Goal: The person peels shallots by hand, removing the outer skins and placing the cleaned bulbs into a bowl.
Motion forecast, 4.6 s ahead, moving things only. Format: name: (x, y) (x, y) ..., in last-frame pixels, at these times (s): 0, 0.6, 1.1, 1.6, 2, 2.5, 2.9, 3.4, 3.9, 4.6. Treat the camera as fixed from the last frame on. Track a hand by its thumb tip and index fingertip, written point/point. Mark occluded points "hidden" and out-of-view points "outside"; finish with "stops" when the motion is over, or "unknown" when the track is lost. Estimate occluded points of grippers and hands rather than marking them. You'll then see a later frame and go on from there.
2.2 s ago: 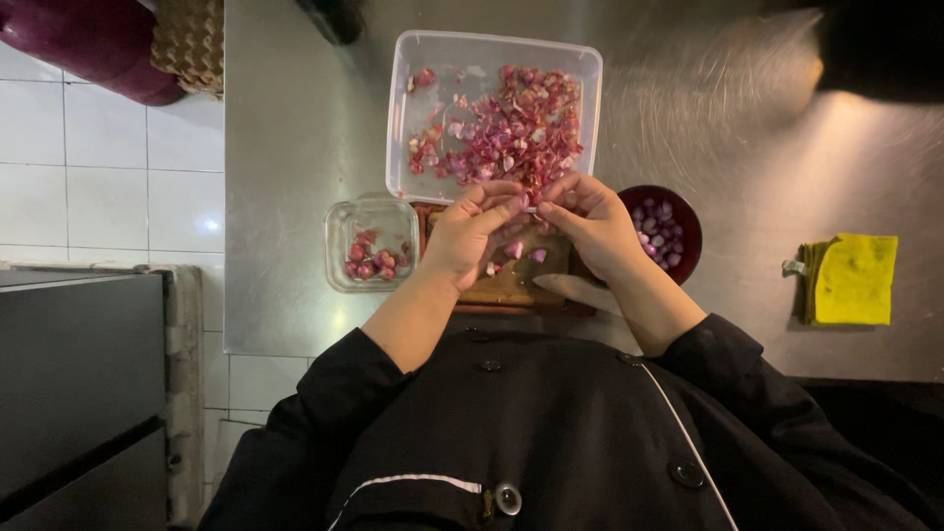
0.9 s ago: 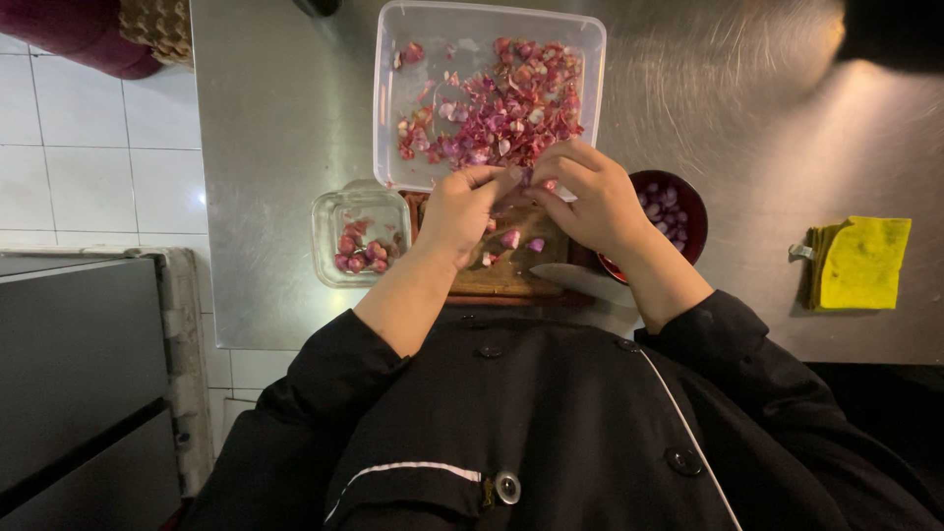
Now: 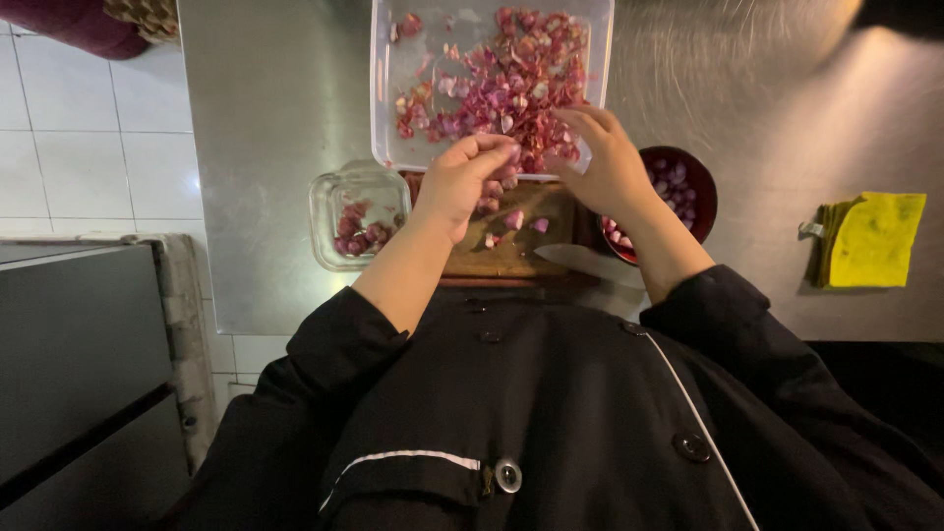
small purple shallot: (513, 153) (669, 196) hidden hidden hidden hidden hidden hidden hidden hidden
round purple shallot: (540, 224) (555, 211) (568, 199) (558, 178) (559, 181) (557, 183) (513, 137) (530, 159) (531, 181) (545, 188)
left hand: (502, 151)/(508, 151) (543, 237)/(542, 215) (563, 213)/(565, 185) (547, 200)/(553, 166) (545, 200)/(548, 177) (548, 204)/(546, 179) (500, 147)/(495, 127) (519, 165)/(522, 142) (521, 169)/(502, 164) (533, 188)/(522, 181)
right hand: (547, 160)/(552, 116) (650, 218)/(669, 183) (570, 217)/(575, 192) (564, 190)/(571, 179) (566, 193)/(576, 183) (567, 191)/(570, 180) (548, 232)/(552, 220) (540, 192)/(541, 131) (541, 195)/(542, 165) (551, 200)/(554, 170)

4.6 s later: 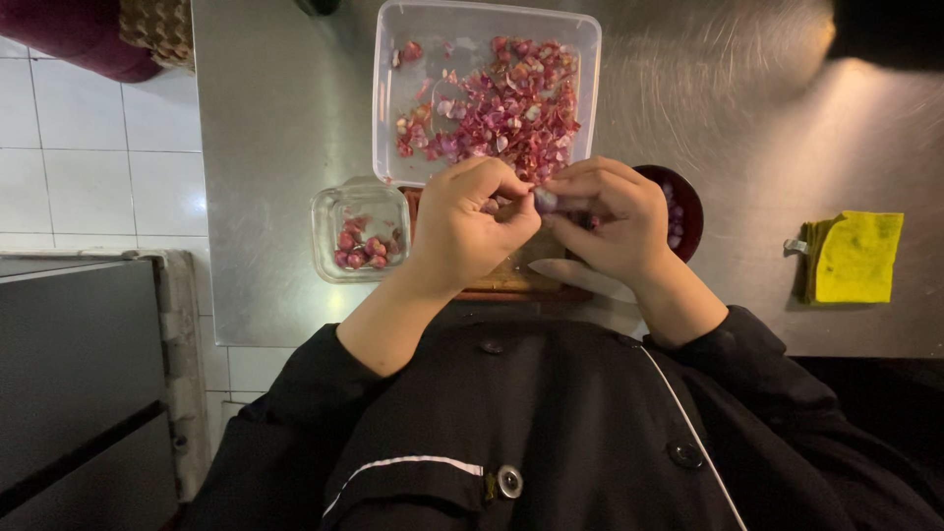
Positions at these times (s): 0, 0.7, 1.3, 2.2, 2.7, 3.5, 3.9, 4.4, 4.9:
round purple shallot: (543, 199) (549, 206) (557, 200) (578, 187) (569, 195) (573, 206) (578, 200) (576, 185) (579, 182)
left hand: (531, 200)/(521, 193) (533, 200)/(533, 192) (537, 195)/(526, 182) (558, 191)/(567, 182) (553, 209)/(568, 195) (560, 207)/(564, 178) (559, 197)/(542, 186) (555, 189)/(568, 176) (563, 196)/(563, 188)
right hand: (548, 212)/(551, 184) (551, 224)/(557, 198) (555, 220)/(570, 197) (580, 197)/(580, 178) (584, 210)/(567, 179) (562, 224)/(577, 191) (574, 208)/(574, 186) (579, 207)/(570, 170) (578, 195)/(580, 163)

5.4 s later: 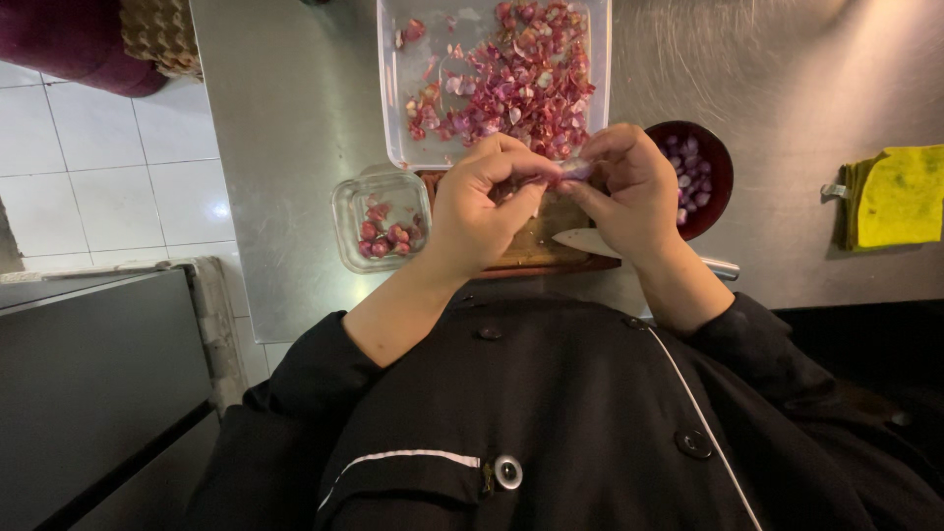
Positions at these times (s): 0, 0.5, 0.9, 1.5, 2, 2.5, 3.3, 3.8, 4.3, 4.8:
round purple shallot: (574, 170) (667, 161) hidden hidden hidden hidden hidden hidden hidden hidden
pink-purple shallot: (528, 209) (528, 209) (530, 209) (549, 189) (529, 176) (533, 168) (536, 173) (495, 129) (506, 148) (492, 129)
left hand: (542, 182)/(556, 174) (505, 142)/(481, 87) (525, 225)/(522, 202) (539, 210)/(549, 163) (525, 195)/(539, 159) (523, 183)/(534, 146) (532, 193)/(541, 152) (480, 142)/(489, 115) (502, 156)/(505, 140) (474, 142)/(480, 124)
right hand: (562, 182)/(585, 153) (657, 165)/(664, 155) (606, 205)/(615, 180) (564, 210)/(562, 181) (548, 196)/(550, 176) (548, 182)/(555, 153) (553, 186)/(560, 173) (532, 187)/(544, 176) (526, 163)/(529, 142) (530, 156)/(543, 143)

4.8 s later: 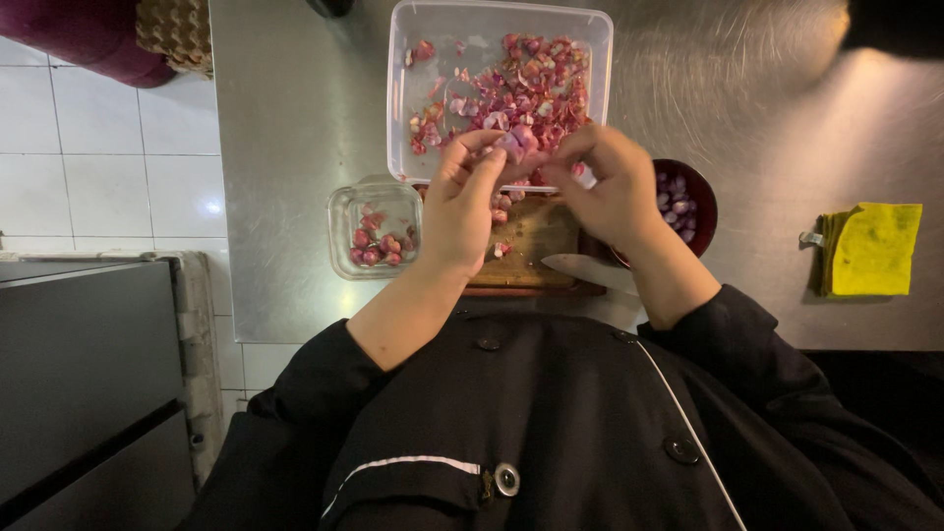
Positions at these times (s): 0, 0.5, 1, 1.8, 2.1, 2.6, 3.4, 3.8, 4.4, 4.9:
pink-purple shallot: (516, 143) (527, 154) (540, 169) (528, 163) (515, 156) (512, 164) (511, 165) (509, 157) (505, 167) (504, 170)
small purple shallot clove: hidden hidden hidden (553, 150) (552, 144) (538, 160) (542, 155) (538, 145) (536, 158) (543, 171)
left hand: (494, 154)/(501, 138) (511, 166)/(519, 142) (534, 179)/(543, 153) (529, 167)/(531, 151) (522, 159)/(538, 136) (538, 168)/(543, 155) (538, 172)/(545, 145) (538, 165)/(536, 128) (540, 171)/(544, 141) (530, 165)/(533, 155)
right hand: (546, 172)/(560, 161) (553, 165)/(544, 130) (556, 173)/(556, 154) (564, 157)/(558, 139) (572, 150)/(566, 139) (554, 170)/(560, 154) (562, 159)/(568, 150) (557, 170)/(567, 162) (555, 185)/(572, 158) (554, 171)/(559, 133)

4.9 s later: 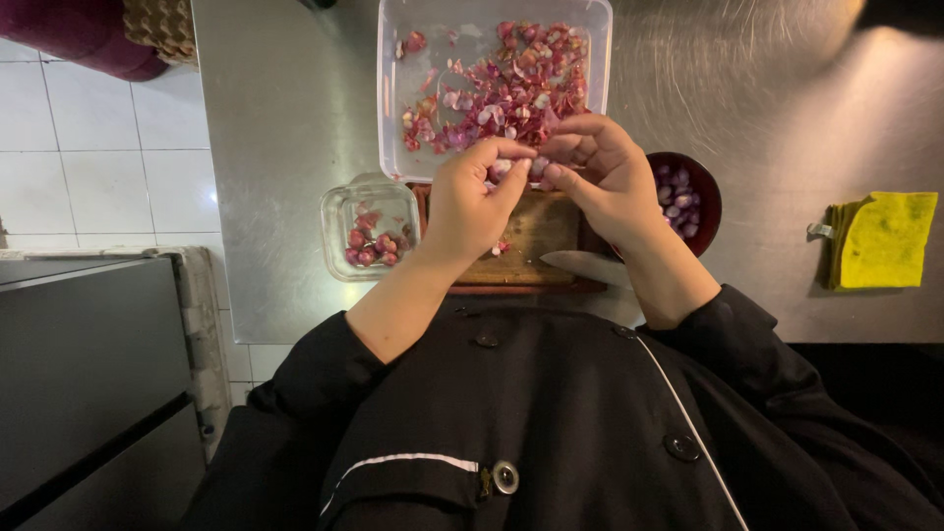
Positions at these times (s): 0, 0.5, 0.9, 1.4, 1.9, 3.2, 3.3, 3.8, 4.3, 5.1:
pink-purple shallot: (500, 168) (478, 159) (484, 145) (527, 156) (524, 157) (525, 147) (527, 149) (522, 152) (503, 135) (510, 147)
small purple shallot clove: (540, 168) (615, 193) (656, 207) hidden hidden hidden hidden hidden hidden hidden
left hand: (526, 163)/(529, 152) (473, 155)/(482, 133) (477, 147)/(485, 133) (525, 170)/(532, 146) (520, 164)/(530, 140) (507, 147)/(516, 145) (511, 150)/(519, 136) (524, 174)/(525, 141) (490, 144)/(497, 114) (491, 145)/(498, 135)
right hand: (551, 168)/(555, 130) (590, 198)/(590, 185) (644, 209)/(653, 195) (545, 165)/(547, 143) (545, 164)/(535, 144) (540, 163)/(554, 157) (543, 162)/(556, 156) (547, 156)/(550, 146) (554, 163)/(543, 147) (542, 172)/(543, 167)

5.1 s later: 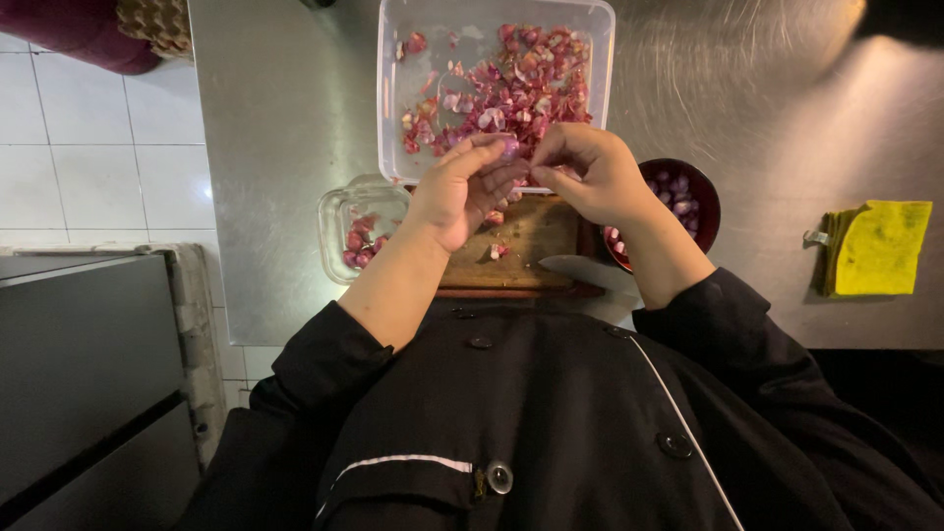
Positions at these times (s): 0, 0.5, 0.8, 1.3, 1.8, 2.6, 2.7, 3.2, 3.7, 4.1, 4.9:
pink-purple shallot: (509, 149) (512, 153) (511, 154) (517, 164) (677, 211) hidden hidden hidden hidden hidden hidden
reddish unpeeled shallot: (494, 217) (494, 217) (494, 217) (494, 217) (494, 217) (465, 230) (457, 226) (412, 209) (389, 215) (386, 220) (495, 200)
left hand: (489, 147)/(497, 136) (499, 153)/(514, 137) (497, 152)/(510, 140) (512, 159)/(513, 156) (493, 203)/(479, 178) (477, 234)/(468, 221) (474, 228)/(464, 218) (425, 210)/(420, 197) (406, 212)/(403, 199) (404, 217)/(400, 204) (502, 205)/(503, 173)
right hand: (541, 173)/(542, 169) (565, 143)/(567, 140) (572, 149)/(566, 134) (530, 186)/(521, 135) (651, 219)/(674, 195) (504, 231)/(480, 212) (506, 232)/(490, 219) (508, 227)/(489, 216) (519, 174)/(520, 151) (519, 247)/(503, 233) (517, 206)/(511, 177)

